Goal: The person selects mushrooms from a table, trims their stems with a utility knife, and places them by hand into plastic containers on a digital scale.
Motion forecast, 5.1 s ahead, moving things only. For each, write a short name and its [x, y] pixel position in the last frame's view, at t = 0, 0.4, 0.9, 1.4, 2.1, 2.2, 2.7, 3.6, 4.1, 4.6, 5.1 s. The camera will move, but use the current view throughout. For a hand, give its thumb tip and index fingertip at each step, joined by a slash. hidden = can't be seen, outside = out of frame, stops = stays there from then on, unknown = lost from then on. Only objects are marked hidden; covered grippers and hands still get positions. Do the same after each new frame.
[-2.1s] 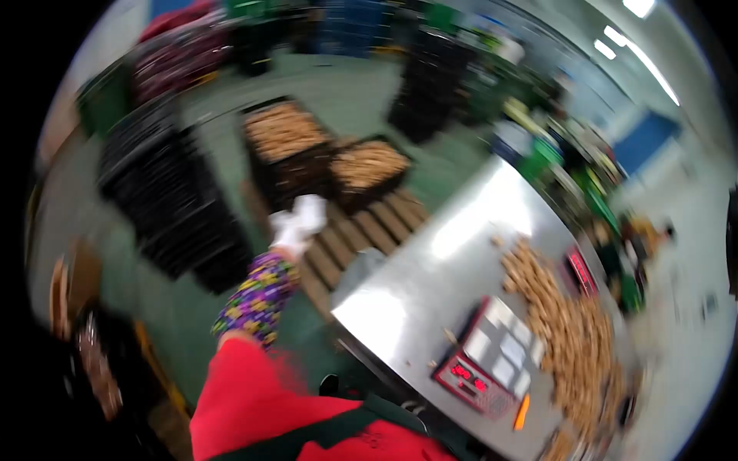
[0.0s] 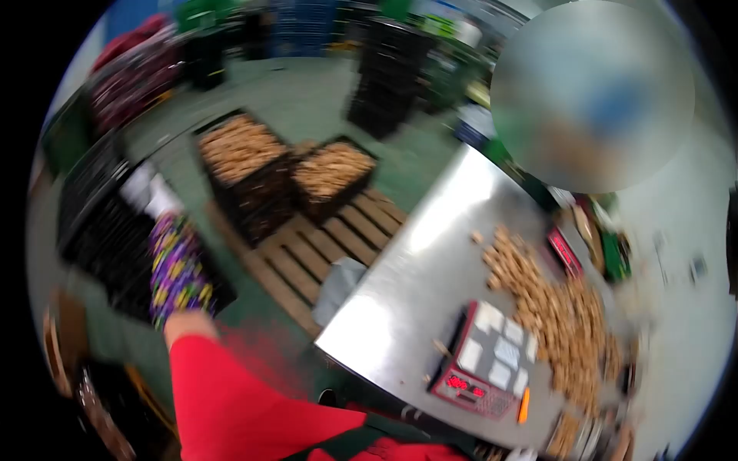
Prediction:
stack of clear plastic containers: hidden [371, 284] [444, 278] [428, 292] [428, 292] [428, 292] [428, 292] [428, 292] [428, 292] [429, 286] [433, 295]
left hand: [168, 177]/[176, 177] [401, 274]/[400, 267] [442, 289]/[440, 274] [415, 329]/[407, 313] [382, 366]/[378, 354] [384, 365]/[377, 353] [404, 356]/[398, 342] [406, 358]/[403, 344] [424, 340]/[420, 328] [416, 309]/[410, 305] [419, 313]/[412, 312]
right hand: [518, 448]/[528, 442] [514, 449]/[521, 446] [502, 426]/[508, 417] [484, 426]/[494, 415] [494, 421]/[502, 409] [495, 420]/[504, 410] outside outside outside [527, 413]/[534, 405] [520, 410]/[529, 401]

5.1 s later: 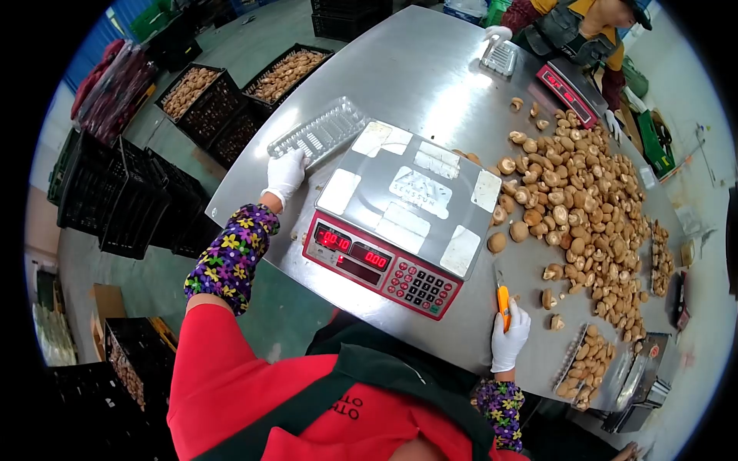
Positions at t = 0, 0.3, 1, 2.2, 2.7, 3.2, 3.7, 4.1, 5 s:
orange utility knife: [504, 303] [484, 309] [467, 300] [461, 304] stops
brown mushroom: hidden hidden hidden hidden hidden [551, 192] [385, 197] [385, 197] [351, 179]
brown mushroom with pale stem: hidden hidden hidden hidden hidden [547, 215] [411, 214] [435, 205] [435, 205]
handful of brown mushrooms: hidden hidden hidden hidden [494, 227] [494, 227] [494, 227] [485, 218] [383, 184]
left hand: [306, 158]/[299, 160] [316, 157]/[306, 159] [302, 142]/[296, 143] [311, 243]/[302, 224] [279, 210]/[265, 197] [292, 200]/[292, 194] [283, 226]/[274, 209] [321, 225]/[315, 199] [358, 189]/[360, 157]
right hand: [500, 316]/[513, 299] [487, 326]/[496, 310] [466, 315]/[476, 298] [483, 220]/[478, 211] [469, 163]/[470, 154] [564, 184]/[544, 176] [431, 190]/[434, 170] [472, 227]/[487, 201] [379, 204]/[389, 164]

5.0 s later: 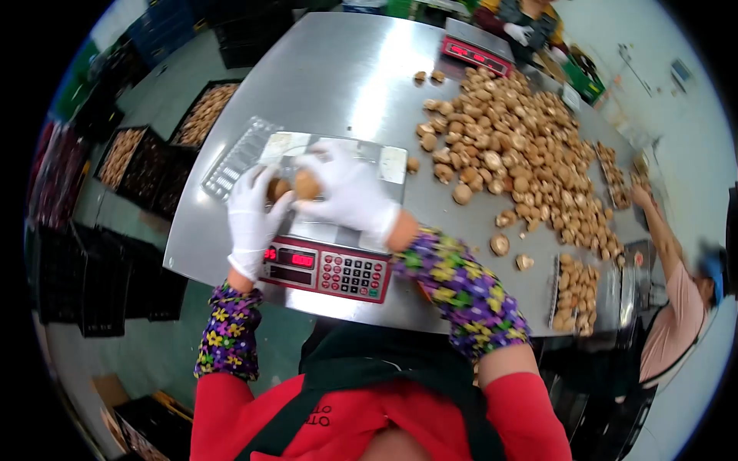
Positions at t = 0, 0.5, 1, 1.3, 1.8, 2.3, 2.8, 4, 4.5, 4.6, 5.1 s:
brown mushroom: [278, 190] [278, 200] [278, 200] [278, 200] [282, 191] [288, 180] [297, 180] stops
handful of brown mushrooms: [307, 184] [323, 195] stops
large brown mushroom: [499, 244] [499, 244] [499, 244] [497, 241] [367, 175] [333, 179] [333, 179] [333, 179] [338, 174] [339, 174] [343, 169]
left hand: [287, 197]/[280, 167] [283, 235]/[285, 210] [415, 252]/[431, 254] [445, 283]/[450, 282] [295, 185]/[296, 169] [287, 206]/[292, 192] [352, 216]/[355, 213] [411, 312]/[416, 304] [346, 210]/[353, 200] [350, 208]/[355, 200] [345, 186]/[340, 184]
right hand: [307, 204]/[306, 164] [417, 156]/[421, 149] [437, 252]/[433, 243] [493, 249]/[502, 233] [372, 180]/[372, 170] [441, 171]/[440, 164] [459, 201]/[461, 184] [428, 142]/[436, 130] [384, 216]/[382, 185] stops

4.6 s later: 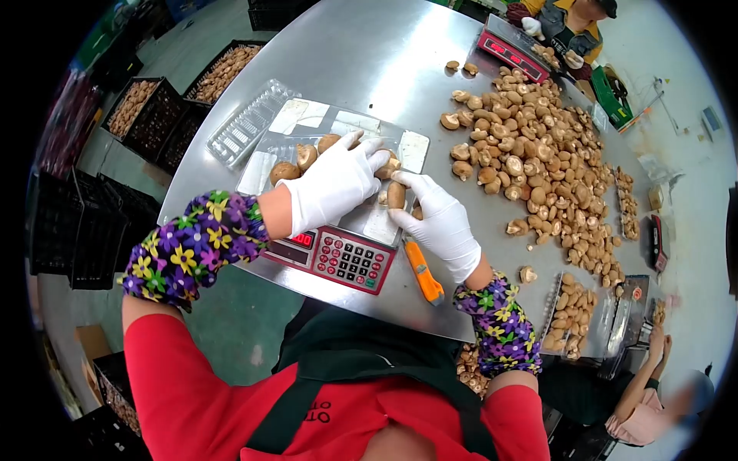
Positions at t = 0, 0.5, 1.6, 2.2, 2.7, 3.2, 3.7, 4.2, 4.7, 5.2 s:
large brown mushroom: [354, 149] [359, 145] [404, 159] stops
brown mushroom: hidden hidden hidden [518, 169] [475, 206] [412, 220] [330, 172] hidden hidden hidden
left hand: [362, 190]/[368, 183] [361, 165]/[356, 162] [262, 159]/[263, 132] [365, 271]/[379, 266] [472, 210]/[472, 206] [428, 228]/[419, 200] [338, 171]/[323, 147] [363, 172]/[361, 151] [353, 181]/[332, 135] [360, 176]/[341, 136]
right hand: [395, 212]/[399, 177] [393, 207]/[401, 172] [267, 155]/[274, 127] [506, 179]/[510, 176] [500, 206]/[497, 201] [499, 142]/[505, 132] [483, 139]/[462, 141] [401, 178]/[400, 161] [358, 134]/[357, 119] [353, 150]/[347, 139]

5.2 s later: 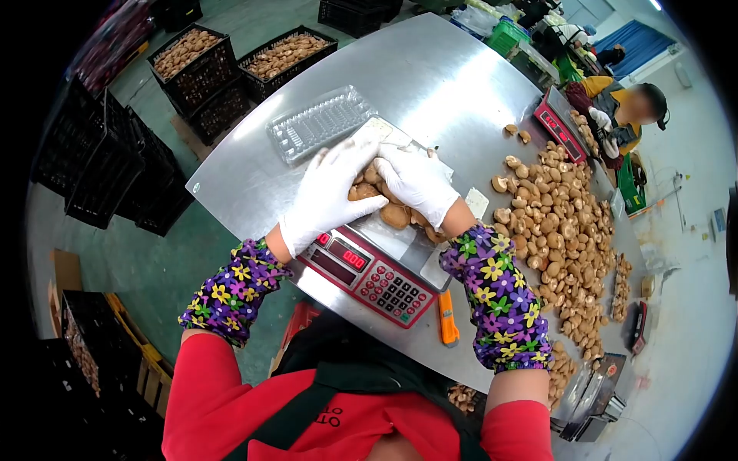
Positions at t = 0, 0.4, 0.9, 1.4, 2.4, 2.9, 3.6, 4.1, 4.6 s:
clear plastic container: [392, 202] [392, 202] [392, 202] [392, 202] [392, 202] [392, 202] [392, 202] [403, 198] [459, 257]
brown mushroom with pale stem: [458, 215] [458, 215] [458, 215] [458, 215] [458, 215] [458, 215] [458, 215] [458, 215] [505, 288]
handful of brown mushrooms: [394, 210] [394, 210] [394, 210] [394, 210] [394, 210] [394, 210] [394, 210] [394, 210] [471, 265]
large brown mushroom: [439, 193] [439, 193] [439, 193] [439, 193] [439, 193] [439, 193] [439, 193] [439, 193] [504, 269]
brown mushroom: hidden [349, 197] [349, 197] [349, 197] [349, 197] [349, 197] [349, 197] [349, 197] [427, 249]
brown mushroom: hidden hidden hidden hidden [473, 327] [487, 321] [486, 326] hidden hidden
left hand: [380, 198]/[373, 142] [378, 177]/[380, 152] [465, 353]/[496, 330] [461, 352]/[479, 340] [459, 330]/[484, 308] [391, 179]/[395, 144] [258, 155]/[272, 145] [333, 173]/[338, 169] [404, 211]/[401, 209]
right hand: [379, 163]/[375, 149] [474, 178]/[465, 167] [496, 355]/[493, 340] [535, 288]/[536, 275] [467, 325]/[462, 308] [497, 319]/[489, 304] [504, 321]/[490, 307] [471, 245]/[466, 248] [499, 314]/[498, 314]

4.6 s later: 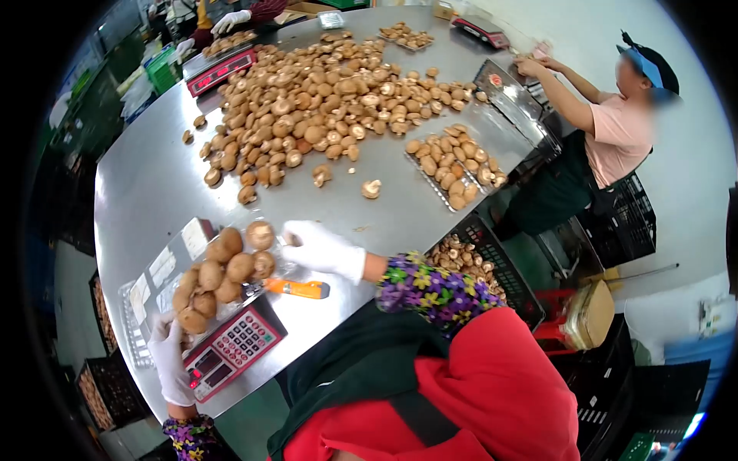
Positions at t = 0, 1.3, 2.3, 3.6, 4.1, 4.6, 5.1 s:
stack of clear plastic containers: [135, 325] [135, 325] [137, 333] [134, 336] [135, 342] stops
clear plastic container: [224, 274] [450, 164] stops
brown mushroom: hidden hidden hidden hidden hidden [232, 239] [199, 293]
left hand: [177, 315]/[178, 314] [329, 310]/[328, 301] [152, 339]/[153, 343] [146, 340]/[146, 340] [145, 337]/[144, 345] [188, 340]/[184, 337] [220, 343]/[213, 334]
right hand: [286, 251]/[292, 247] [495, 156]/[491, 153] [380, 221]/[377, 219] [381, 222]/[377, 220] [380, 221]/[376, 220] [239, 248]/[225, 233] [242, 223]/[236, 214]

